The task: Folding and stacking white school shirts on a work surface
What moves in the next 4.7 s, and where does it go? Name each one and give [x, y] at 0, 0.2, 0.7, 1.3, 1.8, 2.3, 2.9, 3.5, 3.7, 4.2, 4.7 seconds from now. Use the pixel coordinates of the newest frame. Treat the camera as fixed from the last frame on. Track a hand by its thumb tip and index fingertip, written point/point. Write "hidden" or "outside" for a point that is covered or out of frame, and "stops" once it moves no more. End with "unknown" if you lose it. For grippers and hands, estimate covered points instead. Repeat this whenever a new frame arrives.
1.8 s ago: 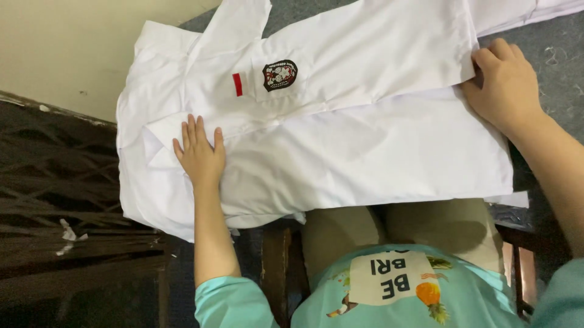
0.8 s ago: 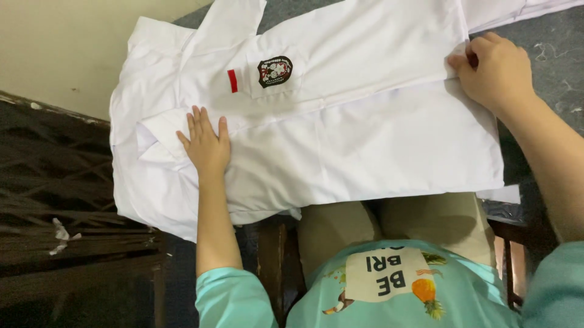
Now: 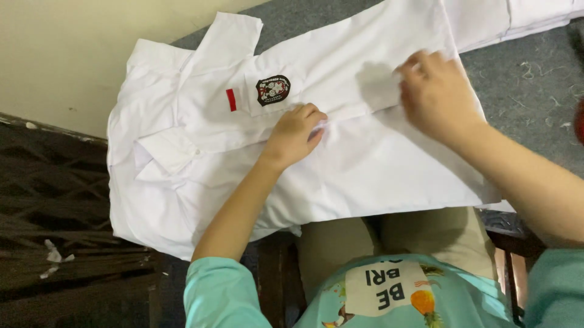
white school shirt with chest badge: [287, 130] [284, 126] [281, 122] [279, 120] [278, 121] [279, 122] [278, 121] [279, 125] stops
left hand: [320, 131]/[324, 122] [322, 118]/[320, 117] [310, 117]/[314, 105] [312, 117]/[312, 114] [310, 115]/[310, 109] [311, 114]/[312, 111] [315, 121]/[316, 116] [315, 124]/[313, 118] [316, 123]/[315, 118] [306, 107]/[308, 102] [263, 88]/[248, 78]
right hand: [408, 84]/[402, 75] [343, 139]/[345, 136] [319, 123]/[322, 120] [317, 122]/[316, 120] [317, 120]/[318, 116] [320, 118]/[324, 116] [318, 115]/[319, 105] [325, 120]/[331, 119] [325, 119]/[330, 118] [340, 113]/[343, 95] [383, 108]/[392, 107]

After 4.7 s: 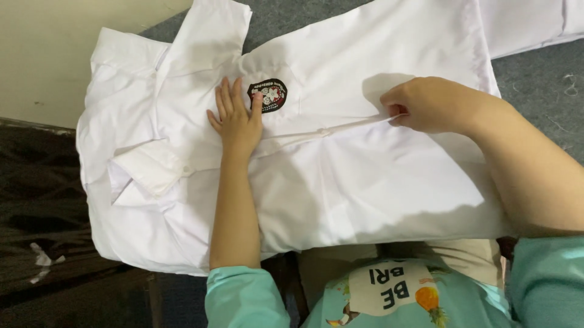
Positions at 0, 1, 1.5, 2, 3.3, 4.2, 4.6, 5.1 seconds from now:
left hand: [258, 94]/[239, 79] [214, 98]/[196, 89] [331, 152]/[315, 104] [285, 105]/[272, 82] [296, 102]/[286, 88] [380, 108]/[386, 101] [376, 115]/[380, 106] [377, 114]/[380, 109]
right hand: [399, 122]/[410, 123] [413, 121]/[439, 109] [345, 138]/[343, 127] [339, 162]/[330, 140] [406, 146]/[405, 113] [387, 129]/[382, 119] [385, 128]/[383, 119] [390, 123]/[393, 116]

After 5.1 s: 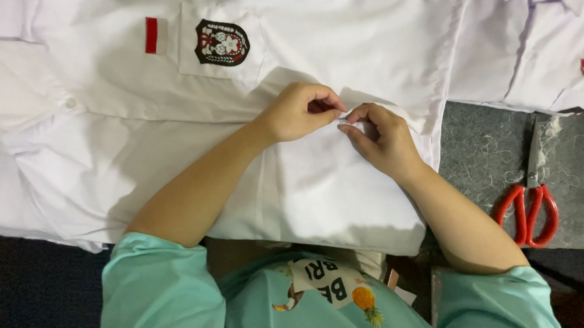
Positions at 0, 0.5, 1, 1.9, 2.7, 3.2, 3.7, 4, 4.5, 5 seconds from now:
left hand: [338, 115]/[343, 111] [339, 118]/[342, 115] [341, 127]/[344, 119] [337, 126]/[333, 123] [337, 116]/[338, 108] [343, 133]/[345, 94] [346, 117]/[367, 93] [351, 121]/[366, 90] [352, 119]/[348, 114] [348, 122]/[340, 123]
right hand: [346, 129]/[351, 123] [345, 127]/[350, 125] [350, 125]/[354, 123] [347, 123]/[356, 123] [356, 126]/[365, 113] [401, 128]/[432, 76] [456, 103]/[453, 103] [455, 89]/[462, 91] [391, 105]/[382, 93] [464, 101]/[466, 100]

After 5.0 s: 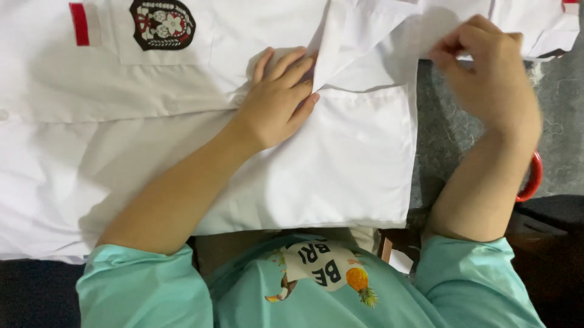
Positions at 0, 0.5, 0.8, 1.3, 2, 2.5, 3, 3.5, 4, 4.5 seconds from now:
left hand: [316, 97]/[309, 99] [320, 98]/[319, 75] [329, 109]/[337, 76] [342, 126]/[368, 103] [340, 137]/[355, 108] [336, 130]/[346, 102] [338, 137]/[351, 102] [339, 136]/[350, 101] [324, 106]/[331, 90] [319, 104]/[330, 82]
right hand: [437, 58]/[439, 57] [424, 93]/[427, 92] [416, 80]/[427, 85] [416, 51]/[401, 45] [415, 73]/[427, 96] [409, 85]/[423, 97] [422, 65]/[418, 83] [439, 65]/[445, 97] [418, 68]/[428, 78] [403, 103]/[411, 101]

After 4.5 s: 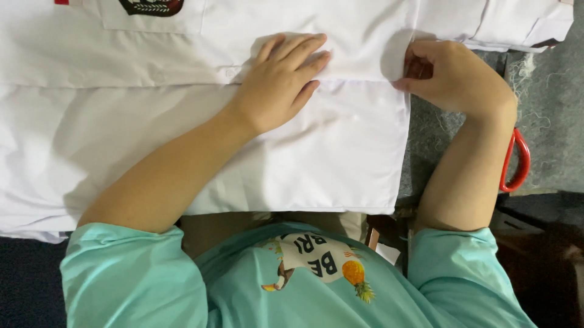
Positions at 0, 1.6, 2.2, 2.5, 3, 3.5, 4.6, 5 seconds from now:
white school shirt with chest badge: [151, 75] [162, 79] [159, 80] [154, 77] [159, 73] [155, 79] [116, 187] [200, 146]
left hand: [317, 81]/[329, 58] [252, 63]/outside [255, 77]/outside outside outside outside outside outside
right hand: [402, 85]/[410, 83] [402, 69]/[418, 87] [402, 75]/[416, 94] [394, 76]/[404, 82] [394, 71]/[415, 82] [396, 69]/[427, 66] [379, 269]/[362, 242] [280, 207]/[276, 158]

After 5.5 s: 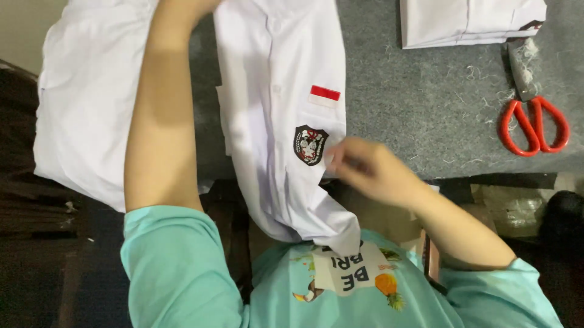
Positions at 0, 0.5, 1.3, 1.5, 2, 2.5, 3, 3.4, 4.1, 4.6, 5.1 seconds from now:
white school shirt with chest badge: [278, 137] [272, 150] [319, 121] [319, 127] [323, 129] [321, 135] [319, 127] [317, 129] [317, 134] [317, 125] [316, 132]
left hand: [235, 17]/[213, 1] [223, 96]/[228, 95] [135, 67]/[137, 74] [148, 85]/[130, 75] [266, 44]/[259, 25] [276, 31]/[286, 3] [274, 18]/outside [277, 32]/[282, 5] [279, 24]/[274, 13] [281, 28]/[284, 12] [294, 15]/[287, 21]
right hand: [333, 168]/[327, 161] [324, 105]/[324, 100] [518, 56]/[520, 62] [500, 80]/[511, 71] [366, 61]/[371, 41] [308, 16]/[314, 18] outside/[333, 5] [300, 30]/[304, 4] [287, 53]/[294, 48] [327, 14]/outside [314, 10]/[320, 18]

